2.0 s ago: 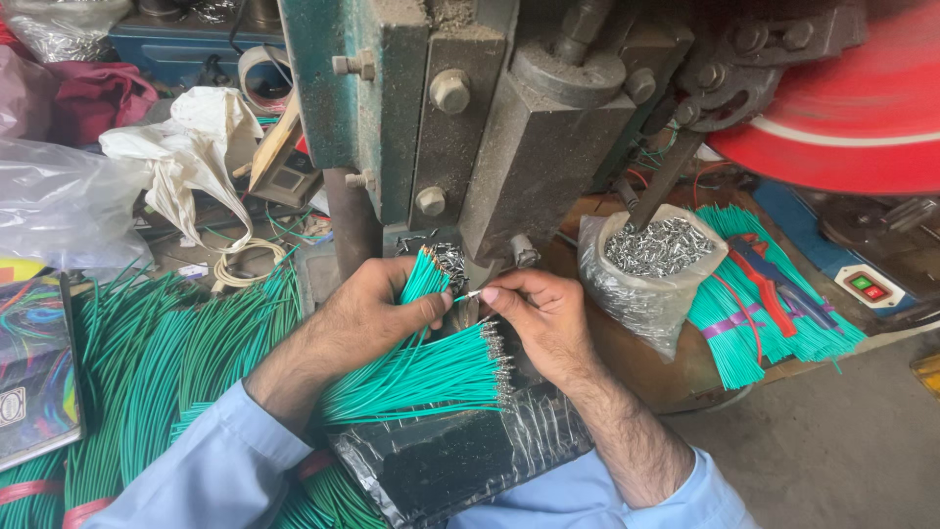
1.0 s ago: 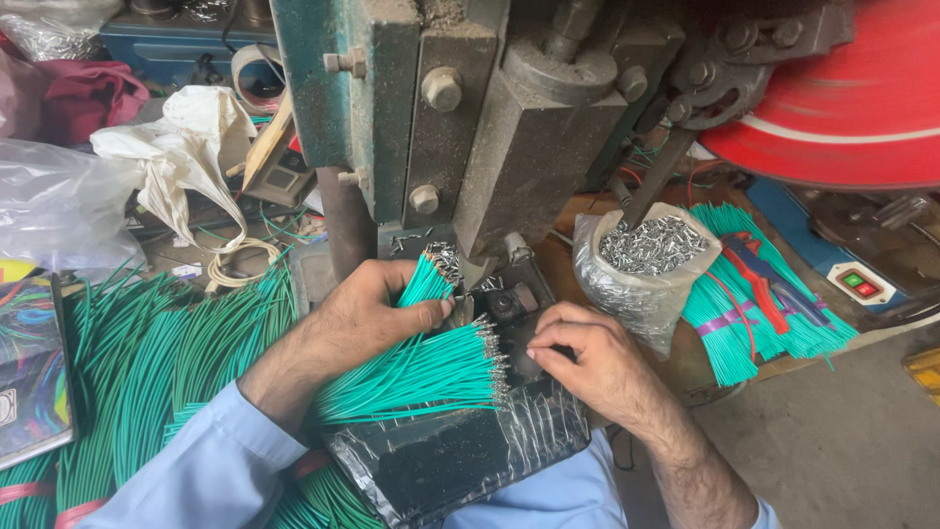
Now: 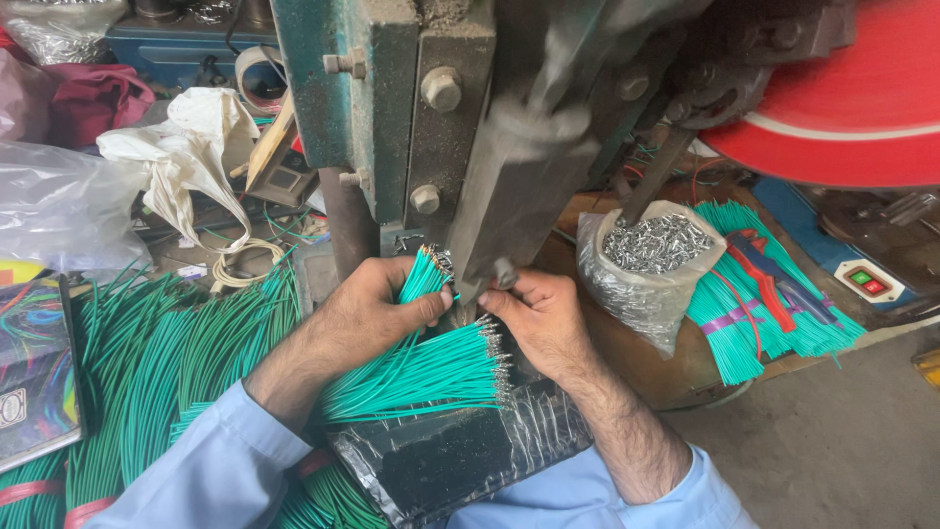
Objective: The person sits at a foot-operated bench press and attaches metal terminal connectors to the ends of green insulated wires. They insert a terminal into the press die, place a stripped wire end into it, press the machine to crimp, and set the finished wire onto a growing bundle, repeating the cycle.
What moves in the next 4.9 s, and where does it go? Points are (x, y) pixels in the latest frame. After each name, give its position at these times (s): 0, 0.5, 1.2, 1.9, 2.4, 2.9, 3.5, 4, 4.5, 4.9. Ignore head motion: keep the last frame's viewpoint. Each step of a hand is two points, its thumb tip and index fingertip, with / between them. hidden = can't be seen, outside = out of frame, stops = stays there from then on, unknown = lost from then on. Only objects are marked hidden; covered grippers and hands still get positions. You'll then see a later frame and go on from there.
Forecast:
left hand: (448, 302)/(445, 308) (450, 331)/(449, 323) (447, 314)/(437, 313) (447, 317)/(440, 318) (445, 303)/(442, 312) stops
right hand: (482, 297)/(473, 289) (591, 263)/(586, 251) (667, 236)/(661, 229) (552, 338)/(541, 334) (496, 294)/(492, 286) (484, 302)/(479, 294) (483, 300)/(479, 293) (479, 299)/(475, 293) (536, 358)/(530, 346) (524, 301)/(512, 291)

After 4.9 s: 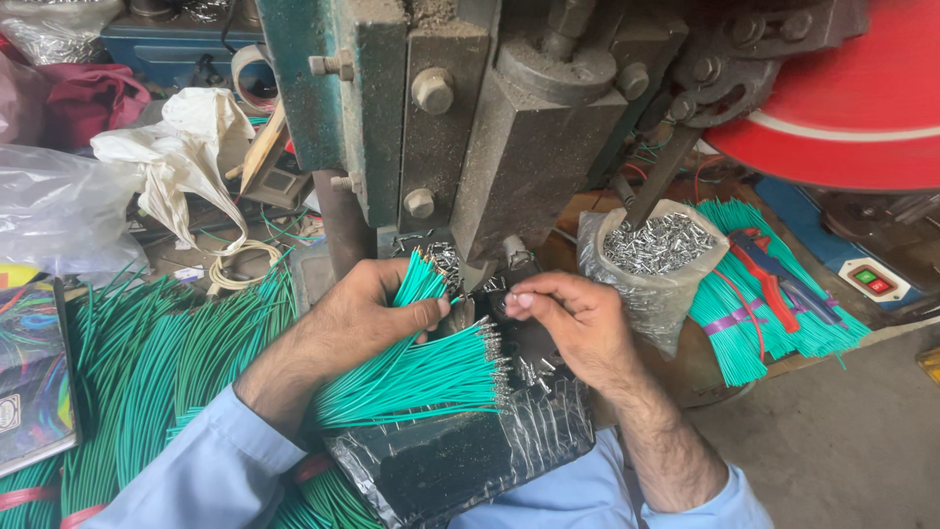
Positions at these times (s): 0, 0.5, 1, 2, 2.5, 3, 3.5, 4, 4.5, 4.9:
bundle of green wires: (407, 373) (408, 374) (409, 373) (406, 380) (409, 397) (375, 384) (337, 375) (361, 372) (402, 380) (415, 379)
left hand: (445, 310)/(439, 317) (447, 305)/(443, 313) (445, 310)/(437, 319) (449, 325)/(443, 340) (444, 372)/(437, 383) (407, 347)/(402, 362) (364, 312)/(347, 333) (390, 314)/(384, 330) (442, 311)/(433, 326) (454, 306)/(451, 318)
right hand: (524, 301)/(512, 291) (484, 299)/(477, 294) (527, 352)/(518, 340) (536, 298)/(528, 284) (479, 308)/(478, 297) (510, 332)/(501, 315) (499, 347)/(488, 338) (503, 344)/(492, 327) (517, 301)/(504, 289) (491, 298)/(486, 294)

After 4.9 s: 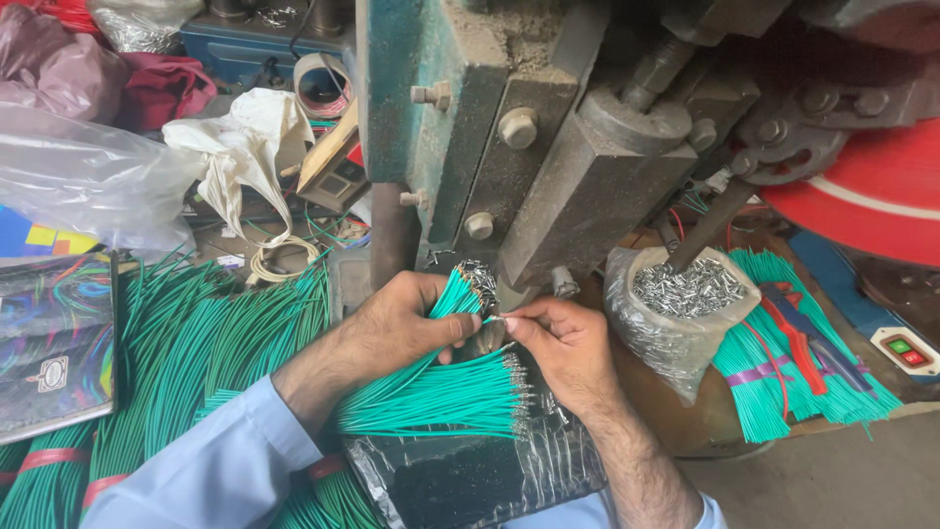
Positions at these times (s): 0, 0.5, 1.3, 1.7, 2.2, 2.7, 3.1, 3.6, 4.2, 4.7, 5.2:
right hand: (514, 321)/(509, 316) (506, 324)/(503, 317) (561, 372)/(558, 364) (519, 324)/(512, 312) (503, 324)/(497, 318) (547, 398)/(550, 382) (545, 330)/(535, 318) (504, 321)/(497, 316) (544, 375)/(534, 365) (523, 327)/(515, 312) (502, 322)/(497, 318)

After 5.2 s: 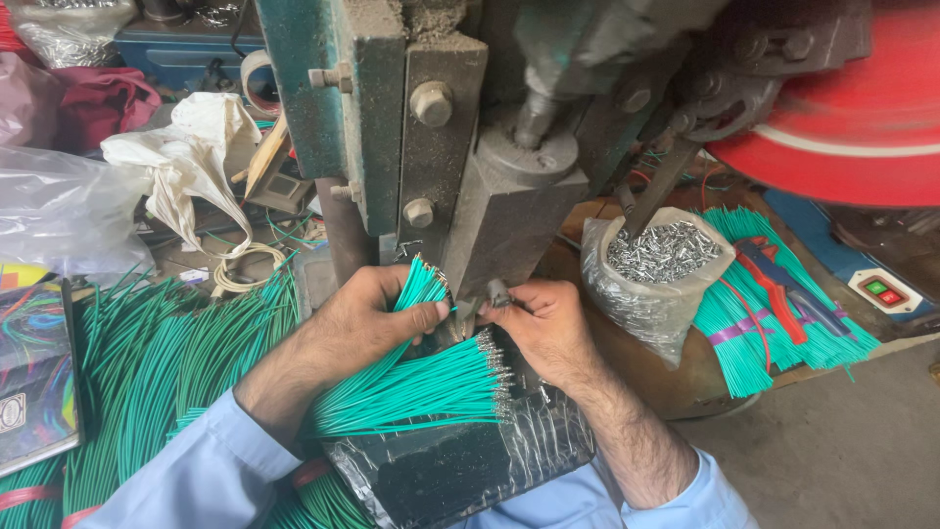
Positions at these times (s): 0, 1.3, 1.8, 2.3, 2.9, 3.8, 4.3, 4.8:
small metal terminal: hidden (467, 304) (480, 326) hidden hidden hidden hidden hidden
right hand: (482, 306)/(477, 303) (483, 307)/(476, 300) (510, 333)/(497, 322) (522, 321)/(514, 316) (492, 297)/(484, 293) (477, 305)/(473, 301) (542, 391)/(544, 380) (538, 394)/(540, 380)

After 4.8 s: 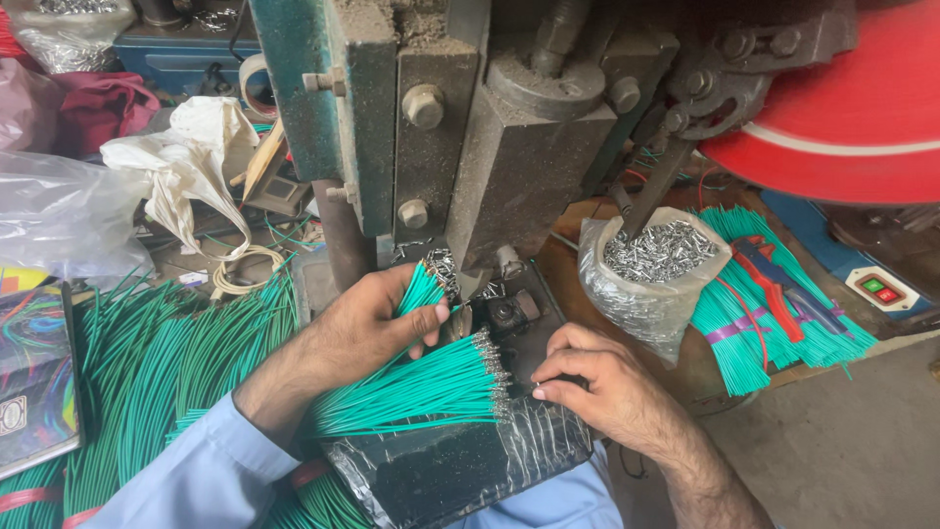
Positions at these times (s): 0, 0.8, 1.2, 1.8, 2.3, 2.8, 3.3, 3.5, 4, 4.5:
left hand: (446, 315)/(444, 319) (444, 314)/(440, 321) (444, 311)/(441, 321) (440, 349)/(441, 326) (445, 342)/(446, 329) (447, 334)/(445, 321) (444, 330)/(437, 332) (442, 320)/(442, 323) (435, 314)/(435, 328) (419, 306)/(430, 317)
right hand: (537, 394)/(539, 380) (485, 304)/(480, 299) (479, 307)/(473, 301) (564, 291)/(556, 277) (663, 251)/(655, 242) (554, 374)/(546, 369) (526, 328)/(525, 324) (499, 309)/(489, 301) (520, 286)/(511, 277) (524, 284)/(495, 270)

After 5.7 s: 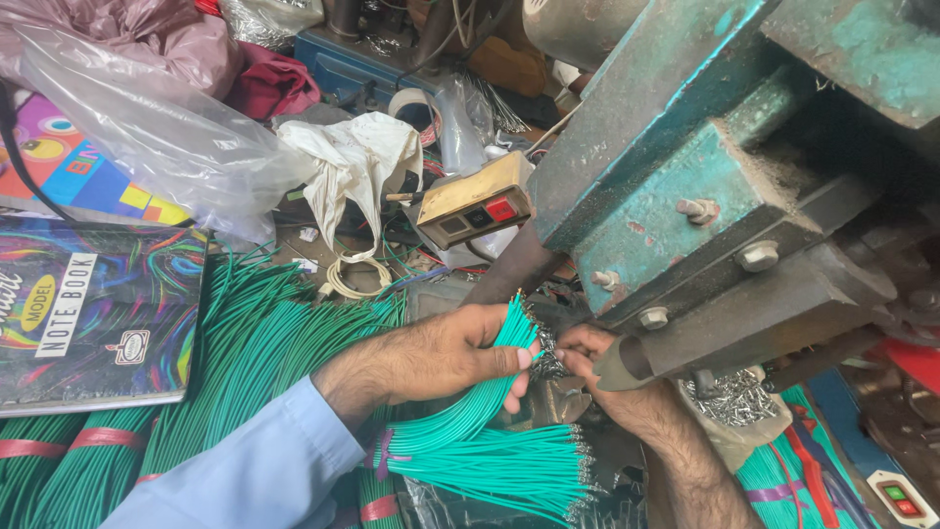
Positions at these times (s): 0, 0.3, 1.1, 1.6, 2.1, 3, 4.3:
bundle of green wires: (470, 441) (470, 440) (463, 442) (476, 412) (469, 407) (469, 414) (471, 421)
left hand: (530, 360)/(532, 365) (525, 355)/(530, 362) (532, 365)/(531, 372) (505, 367)/(510, 390) (488, 377)/(498, 377) (485, 383)/(498, 382) (485, 388)/(495, 385)
right hand: (564, 357)/(561, 351) (556, 355)/(547, 344) (606, 359)/(588, 328) (632, 400)/(608, 375) (605, 397)/(575, 384) (619, 370)/(587, 347) (632, 393)/(613, 348)

